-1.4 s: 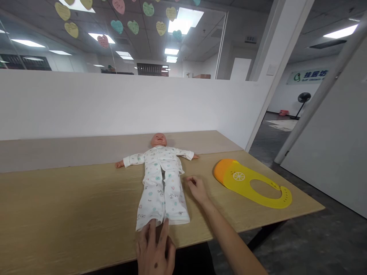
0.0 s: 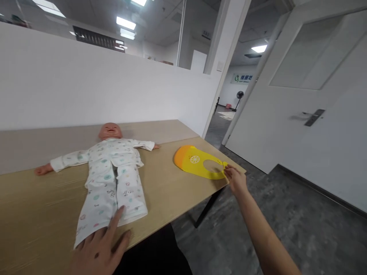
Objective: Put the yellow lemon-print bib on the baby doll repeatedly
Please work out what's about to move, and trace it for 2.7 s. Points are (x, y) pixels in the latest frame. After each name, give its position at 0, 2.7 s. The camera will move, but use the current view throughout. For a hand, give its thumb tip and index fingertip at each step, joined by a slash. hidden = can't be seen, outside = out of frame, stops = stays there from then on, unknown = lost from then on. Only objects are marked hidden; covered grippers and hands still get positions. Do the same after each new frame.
yellow lemon-print bib: (197, 161) (114, 162)
left hand: (110, 243)/(124, 232) (65, 137)/(74, 142)
right hand: (226, 170)/(226, 168) (140, 104)/(135, 101)

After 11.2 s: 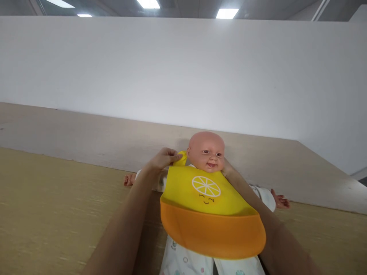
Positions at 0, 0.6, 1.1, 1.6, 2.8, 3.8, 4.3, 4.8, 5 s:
yellow lemon-print bib: (208, 203) (207, 203) (204, 204) (201, 201) (199, 198) (198, 182) (198, 183) (200, 185) (201, 188)
left hand: (186, 157)/(178, 163) (184, 154)/(182, 155) (187, 156)/(188, 157) (187, 153)/(188, 153) (183, 157)/(187, 158) (188, 166)/(184, 164) (178, 168)/(178, 165) (171, 199)/(173, 188) (181, 214)/(177, 193)

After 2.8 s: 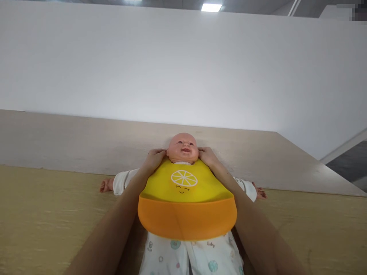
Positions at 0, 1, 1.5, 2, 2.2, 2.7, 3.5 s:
yellow lemon-print bib: (185, 195) (182, 178) stops
left hand: (167, 154)/(171, 155) (168, 162)/(166, 160) (158, 164)/(160, 162) (150, 197)/(154, 185) (159, 211)/(157, 191) (142, 203)/(145, 184) (128, 199)/(136, 185)
right hand: (196, 154)/(192, 157) (203, 163)/(202, 157) (210, 165)/(206, 156) (219, 191)/(216, 179) (218, 191)/(215, 179) (230, 186)/(222, 177) (229, 201)/(227, 185)

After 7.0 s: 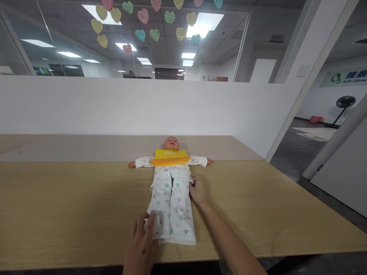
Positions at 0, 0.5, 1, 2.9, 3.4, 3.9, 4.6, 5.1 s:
yellow lemon-print bib: (171, 157) (171, 157) (171, 157) (171, 157) (171, 157) (171, 157) (171, 165) (172, 188)
baby doll in white pajamas: (171, 175) (171, 175) (171, 175) (171, 175) (171, 175) (171, 175) (173, 181) (174, 200)
left hand: (147, 233)/(156, 217) (143, 232)/(144, 228) (160, 251)/(163, 241) (175, 246)/(173, 241) (152, 164)/(154, 164) (157, 145)/(157, 148) (162, 147)/(164, 148) (160, 161)/(164, 160)
right hand: (190, 184)/(189, 178) (190, 184)/(189, 178) (190, 184)/(188, 178) (190, 185)/(188, 180) (196, 169)/(192, 168) (183, 145)/(182, 146) (183, 147)/(180, 148) (187, 161)/(183, 161)

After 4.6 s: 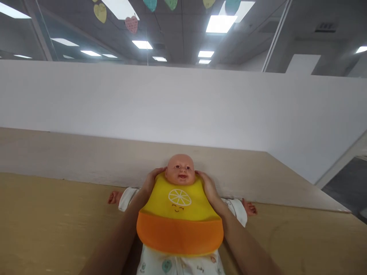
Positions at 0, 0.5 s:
yellow lemon-print bib: (179, 213) outside
baby doll in white pajamas: (180, 241) outside
left hand: (166, 171)/(170, 172) (159, 207)/(167, 203)
right hand: (200, 175)/(194, 173) (210, 216)/(202, 209)

